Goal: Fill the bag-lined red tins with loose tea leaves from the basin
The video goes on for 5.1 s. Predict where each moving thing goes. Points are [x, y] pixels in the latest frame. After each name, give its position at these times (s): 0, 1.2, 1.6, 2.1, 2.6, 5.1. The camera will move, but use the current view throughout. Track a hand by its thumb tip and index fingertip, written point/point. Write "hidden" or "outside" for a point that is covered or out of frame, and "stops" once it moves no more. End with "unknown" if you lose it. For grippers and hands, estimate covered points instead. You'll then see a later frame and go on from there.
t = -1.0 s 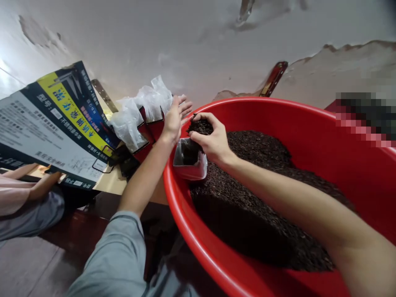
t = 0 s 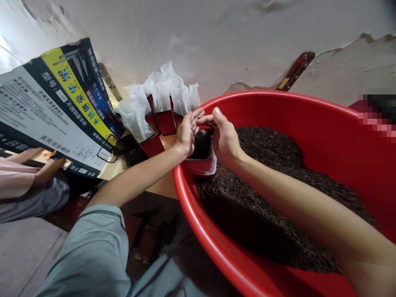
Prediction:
right hand: [214, 109]/[196, 124] [255, 160]/[253, 142] [255, 163]/[250, 147] [225, 139]/[230, 126] [195, 123]/[205, 114] [262, 171]/[255, 158]

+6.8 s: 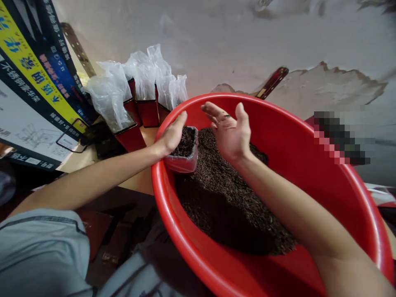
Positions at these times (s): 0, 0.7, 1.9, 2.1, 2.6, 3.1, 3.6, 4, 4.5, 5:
red tin lined with a plastic bag: [183, 152] [183, 152] [183, 152] [183, 152] [183, 152] [183, 152] [184, 153] [204, 148] [251, 164] [236, 161]
left hand: [187, 114]/[190, 110] [204, 142]/[195, 124] [206, 138]/[195, 126] [178, 103]/[189, 109] [169, 112]/[180, 116] [176, 113]/[182, 111] [177, 168]/[193, 126] [204, 159]/[237, 117] [242, 180]/[285, 138] [240, 182]/[234, 127]
right hand: [242, 99]/[206, 104] [247, 152]/[237, 152] [226, 153]/[229, 160] [234, 133]/[233, 143] [207, 107]/[202, 113] [224, 105]/[196, 107] [245, 175]/[239, 166] [253, 170]/[248, 157] [302, 163]/[267, 139] [237, 183]/[232, 150]

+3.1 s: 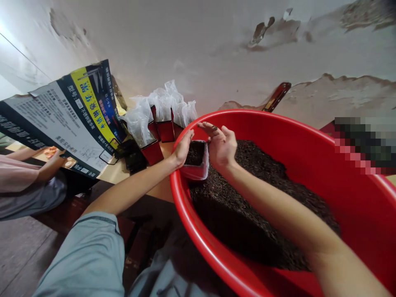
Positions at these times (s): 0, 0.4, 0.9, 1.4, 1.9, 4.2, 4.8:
red tin lined with a plastic bag: [195, 162] [198, 162] [215, 157] [258, 170] [243, 167] stops
left hand: [189, 130]/[194, 127] [192, 174]/[204, 139] [213, 166]/[241, 130] [247, 182]/[285, 146] [245, 184]/[238, 138] [218, 155]/[219, 155] [258, 149]/[266, 154]
right hand: [225, 123]/[204, 125] [257, 183]/[252, 174] [265, 177]/[260, 165] [301, 166]/[271, 147] [243, 185]/[237, 157] [297, 165]/[293, 139] [303, 163]/[297, 149]

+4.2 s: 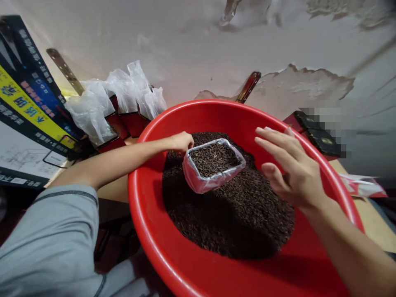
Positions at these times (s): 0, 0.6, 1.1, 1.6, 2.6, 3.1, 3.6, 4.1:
left hand: [188, 152]/[190, 152] [221, 147]/[231, 152] [229, 138]/[226, 142] [190, 157]/[191, 157] [215, 145]/[224, 148] unknown
right hand: [257, 165]/[252, 136] [263, 162]/[257, 148] [251, 165]/[244, 155] [251, 159]/[247, 147] [248, 161]/[242, 148] [246, 160]/[242, 147] [249, 158]/[246, 144] [250, 158]/[254, 135]

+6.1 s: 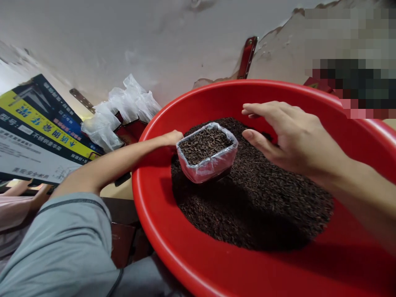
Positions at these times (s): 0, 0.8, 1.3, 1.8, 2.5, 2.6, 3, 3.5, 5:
red tin lined with a plastic bag: [207, 153] [207, 153] [207, 153] [207, 153] [207, 153] [207, 153] [207, 158] [199, 171] hidden
right hand: [243, 132]/[235, 107] [230, 126]/[226, 144] [219, 119]/[219, 96] [223, 111]/[227, 103] [242, 89]/[243, 72] [252, 70]/[261, 42] [202, 152]/[200, 145] unknown

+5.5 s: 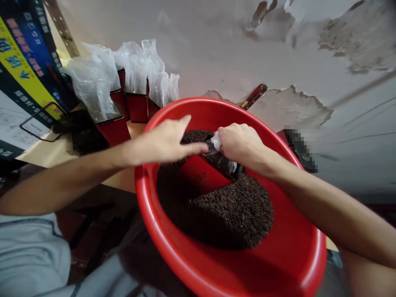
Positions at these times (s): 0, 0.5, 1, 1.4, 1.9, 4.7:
red tin lined with a plastic bag: [209, 169] [212, 167] [222, 204] [242, 194] [261, 162] hidden
left hand: [205, 149]/[199, 118] [208, 183]/[229, 140] [220, 168]/[221, 167] [240, 159]/[235, 134] [217, 91]/[205, 71] [87, 123]/[82, 117]
right hand: [216, 139]/[218, 144] [223, 146]/[219, 131] [236, 183]/[206, 170] [270, 160]/[264, 166] [290, 128]/[286, 127] unknown

